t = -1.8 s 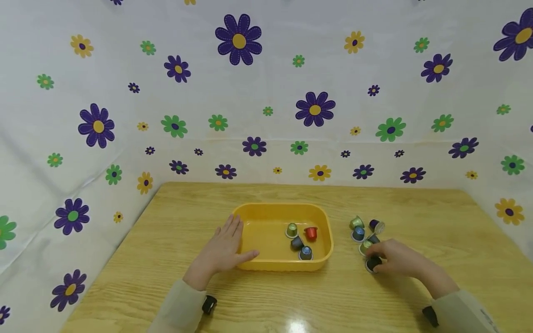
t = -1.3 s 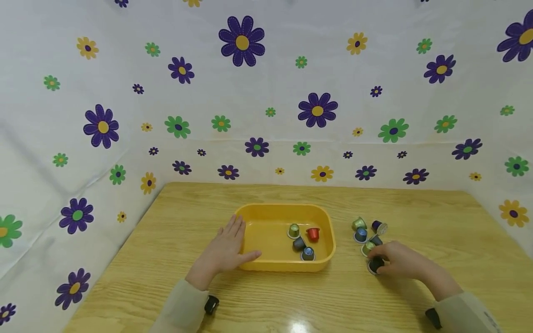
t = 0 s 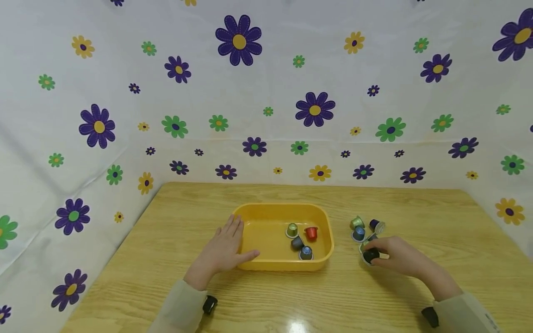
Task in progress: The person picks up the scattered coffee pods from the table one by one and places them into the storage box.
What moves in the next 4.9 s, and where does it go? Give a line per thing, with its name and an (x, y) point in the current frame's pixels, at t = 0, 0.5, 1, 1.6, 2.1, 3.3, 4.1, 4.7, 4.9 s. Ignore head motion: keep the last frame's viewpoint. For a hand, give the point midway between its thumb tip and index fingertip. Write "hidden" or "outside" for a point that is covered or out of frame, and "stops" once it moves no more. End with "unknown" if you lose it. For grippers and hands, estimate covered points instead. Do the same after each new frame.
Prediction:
black coffee pod: (371, 255) (365, 248) (359, 243) (345, 235) (336, 230) (300, 229) (289, 238) (286, 244) (286, 245)
right hand: (352, 250) (349, 244) (342, 240) (329, 232) (322, 227) (287, 227) (277, 234) (274, 241) (273, 242)

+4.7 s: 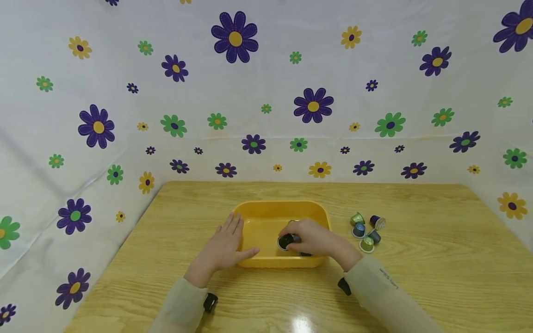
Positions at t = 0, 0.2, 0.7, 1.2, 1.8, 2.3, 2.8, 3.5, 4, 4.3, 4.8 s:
black coffee pod: (286, 241) (285, 242) (284, 243) (284, 243) (284, 243) (283, 244) (283, 253) stops
right hand: (274, 239) (273, 239) (272, 239) (271, 239) (272, 240) (271, 240) (274, 236) (295, 231) (319, 229) (332, 231) (342, 235)

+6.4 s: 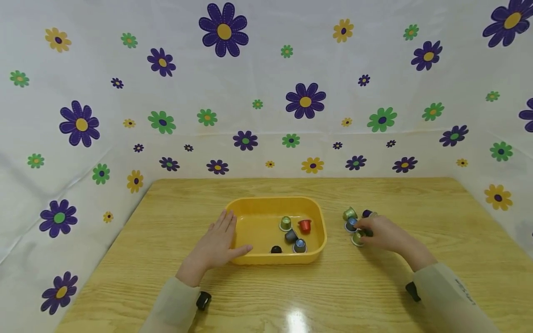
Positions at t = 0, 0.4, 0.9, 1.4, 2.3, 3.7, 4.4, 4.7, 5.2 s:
green coffee pod: (358, 238) (358, 238) (358, 238) (358, 238) (352, 228) (311, 214) (274, 216) (267, 219) (266, 221)
right hand: (343, 230) (343, 232) (342, 234) (342, 235) (337, 224) (300, 212) (265, 214) (257, 217) (255, 219)

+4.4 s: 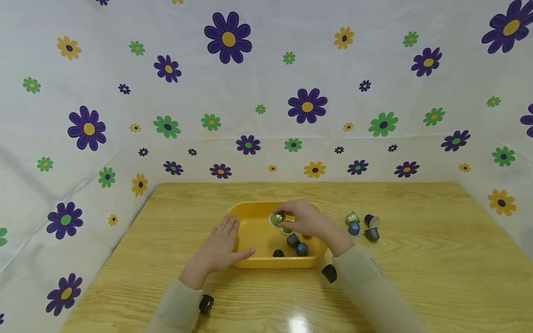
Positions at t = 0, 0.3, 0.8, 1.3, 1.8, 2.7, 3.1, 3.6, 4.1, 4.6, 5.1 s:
green coffee pod: (277, 219) (269, 222) (268, 224) (267, 225) (270, 247) stops
right hand: (267, 217) (259, 220) (258, 223) (257, 223) (263, 220) (290, 220) (306, 219) (325, 220) (344, 223) (349, 225) (353, 227)

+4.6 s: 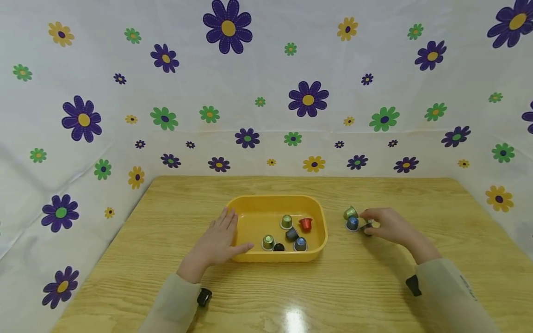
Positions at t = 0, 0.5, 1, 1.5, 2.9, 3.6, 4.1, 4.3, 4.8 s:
gray-blue coffee pod: (367, 228) (366, 230) (368, 230) (368, 230) (359, 224) (347, 220) (333, 217) (323, 215) (301, 213)
dark purple coffee pod: hidden (370, 211) (374, 203) (368, 194) (348, 193) stops
right hand: (347, 220) (352, 222) (351, 226) (352, 227) (343, 222) (331, 219) (318, 216) (309, 214) (288, 213)

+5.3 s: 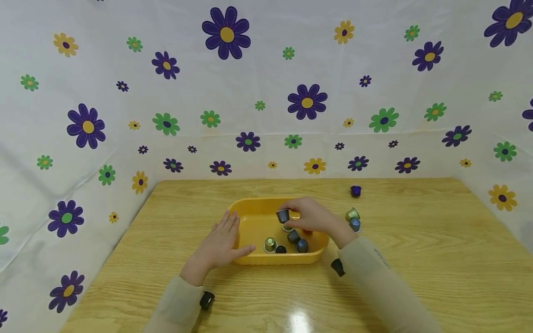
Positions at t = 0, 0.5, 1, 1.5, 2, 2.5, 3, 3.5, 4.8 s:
gray-blue coffee pod: (283, 216) (278, 215) (276, 217) (276, 221) (275, 222) (276, 232) stops
right hand: (272, 215) (267, 215) (265, 217) (265, 219) (264, 220) (265, 219) (268, 218) (274, 214) (322, 212)

